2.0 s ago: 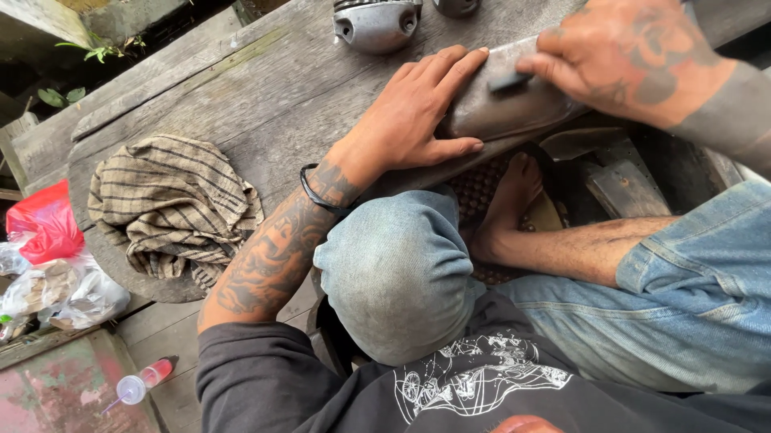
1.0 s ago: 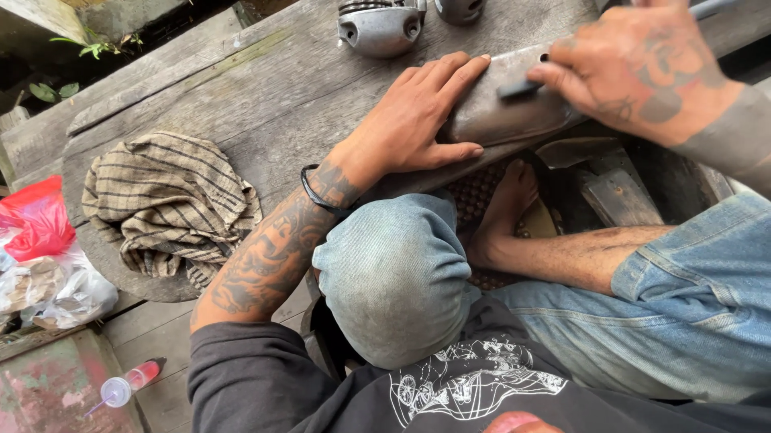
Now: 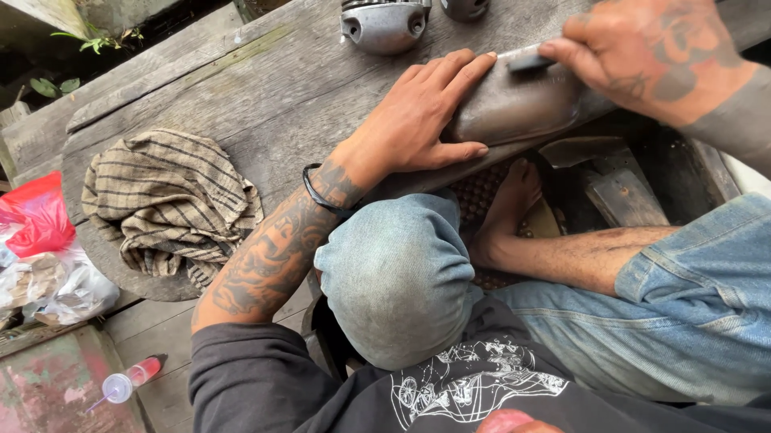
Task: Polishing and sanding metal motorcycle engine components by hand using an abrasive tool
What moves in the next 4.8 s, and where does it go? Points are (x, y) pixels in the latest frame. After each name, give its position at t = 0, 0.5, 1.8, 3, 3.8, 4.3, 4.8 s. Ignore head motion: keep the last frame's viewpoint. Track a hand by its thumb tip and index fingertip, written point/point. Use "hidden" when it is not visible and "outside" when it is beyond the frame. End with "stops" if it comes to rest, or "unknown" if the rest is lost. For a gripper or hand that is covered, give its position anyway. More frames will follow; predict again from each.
small gray wire brush: (531, 61) (536, 69) (519, 92) (511, 100) (513, 93) (525, 68) (525, 86)
right hand: (544, 46)/(589, 48) (550, 50)/(601, 56) (529, 73)/(576, 82) (522, 84)/(567, 90) (525, 78)/(572, 84) (537, 51)/(580, 59) (536, 69)/(571, 77)

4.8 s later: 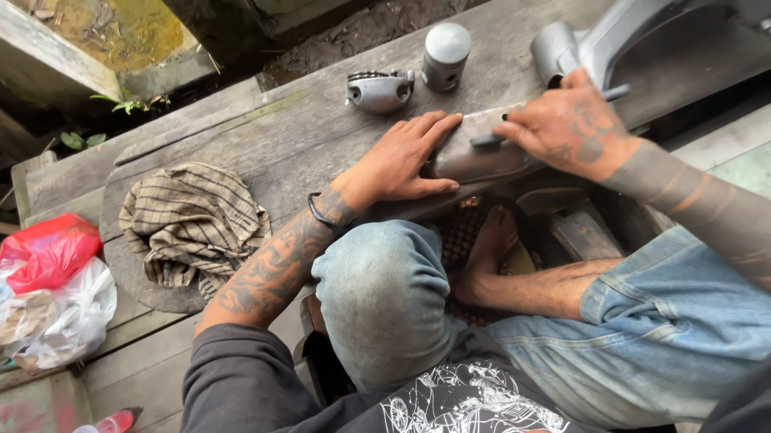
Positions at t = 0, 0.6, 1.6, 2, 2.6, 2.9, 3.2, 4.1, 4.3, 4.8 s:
small gray wire brush: (489, 141) (482, 156) (498, 132) (492, 140) (499, 131) (501, 129) (496, 127) (485, 148) (495, 124) (488, 142)
right hand: (496, 129)/(524, 135) (492, 143)/(515, 145) (508, 120)/(541, 128) (502, 130)/(534, 137) (508, 118)/(542, 123) (506, 117)/(544, 126) (503, 116)/(540, 121) (491, 137)/(526, 142) (502, 110)/(531, 118) (495, 132)/(526, 139)

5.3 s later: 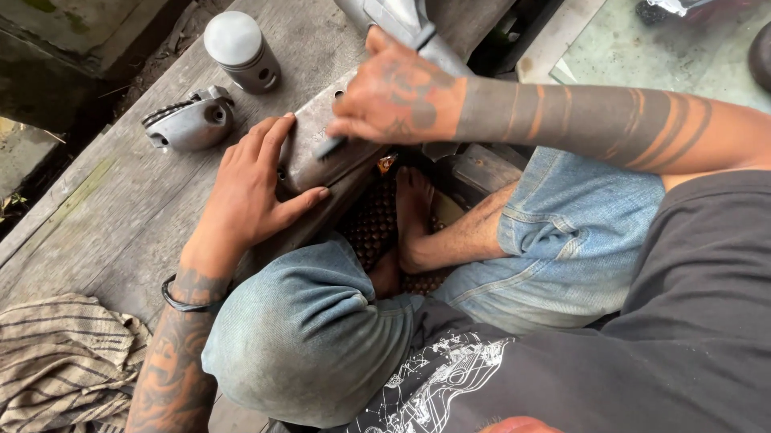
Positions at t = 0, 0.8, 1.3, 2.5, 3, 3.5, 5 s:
curved metal cover with holes: (323, 135) (329, 143) (331, 146) (324, 137) (326, 139) (326, 141) (326, 175)
small gray wire brush: (330, 146) (335, 123) (348, 127) (340, 141) (339, 152) (347, 122) (334, 127)
left hand: (325, 194)/(290, 116) (327, 192)/(292, 120) (331, 192)/(287, 121) (331, 195)/(287, 121) (331, 193)/(288, 121) (331, 193)/(286, 121) (319, 220)/(286, 137)
right hand: (325, 131)/(365, 122) (336, 106)/(371, 102) (351, 112)/(390, 108) (340, 128)/(382, 119) (337, 140)/(378, 126) (349, 107)/(390, 97) (333, 111)/(383, 102)

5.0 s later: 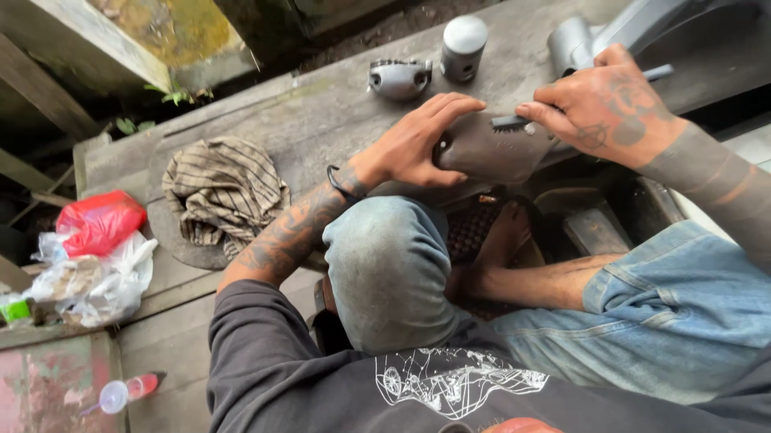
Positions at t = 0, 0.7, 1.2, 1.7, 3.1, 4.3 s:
curved metal cover with holes: (492, 148) (469, 195) (523, 299) (546, 332) (473, 363) (475, 356)
small gray wire brush: (511, 121) (521, 112) hidden hidden (489, 366) (505, 415)
left hand: (465, 179)/(481, 107) (407, 205)/(407, 68) (446, 253)/(481, 212) (499, 285)/(533, 285) (447, 320)/(488, 311) (448, 309)/(481, 314)
right hand: (520, 109)/(560, 121) (538, 95)/(583, 117) unknown

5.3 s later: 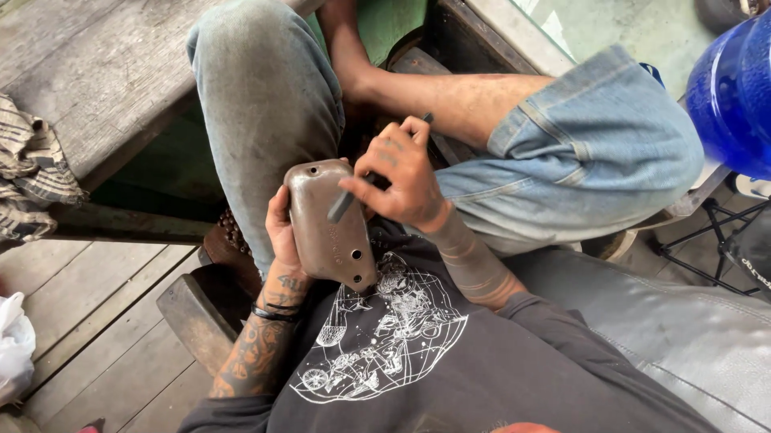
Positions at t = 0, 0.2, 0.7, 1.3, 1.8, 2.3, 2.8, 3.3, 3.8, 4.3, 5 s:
curved metal cover with holes: (329, 225) (331, 225) (347, 224) stops
small gray wire brush: (342, 206) (338, 206) (347, 190) (335, 219) (347, 182) (338, 212) (344, 196) stops
left hand: (284, 182)/(331, 171) (284, 191)/(330, 172) (304, 190)/(348, 180) (305, 187)/(334, 182) (298, 188)/(348, 177) (301, 188)/(338, 184) stops
right hand: (335, 185)/(359, 182) (333, 181)/(358, 179) (340, 164)/(361, 167) (321, 178)/(347, 184) (336, 151)/(363, 165) (324, 170)/(354, 181) (332, 162)/(360, 175) stops

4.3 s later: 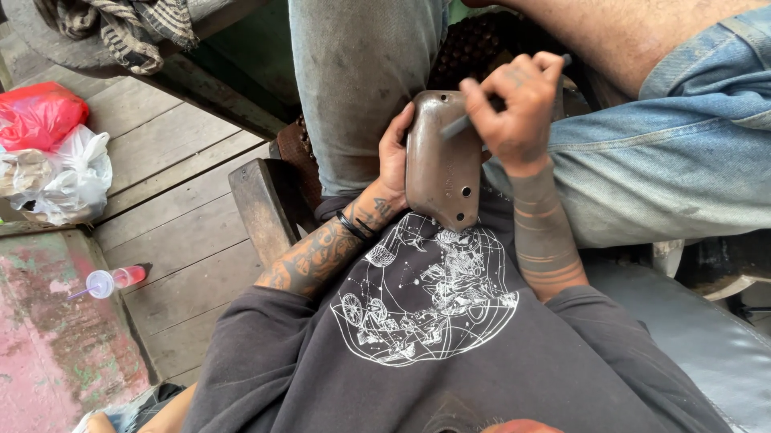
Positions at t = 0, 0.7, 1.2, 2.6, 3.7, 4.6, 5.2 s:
small gray wire brush: (457, 126) (456, 126) (452, 130) (446, 139) (443, 145) (466, 116) (446, 140)
right hand: (466, 80)/(488, 104) (462, 81)/(483, 108) (460, 83)/(483, 107) (461, 86)/(483, 111) (456, 93)/(476, 113) (478, 75)/(495, 101) (458, 87)/(479, 111)

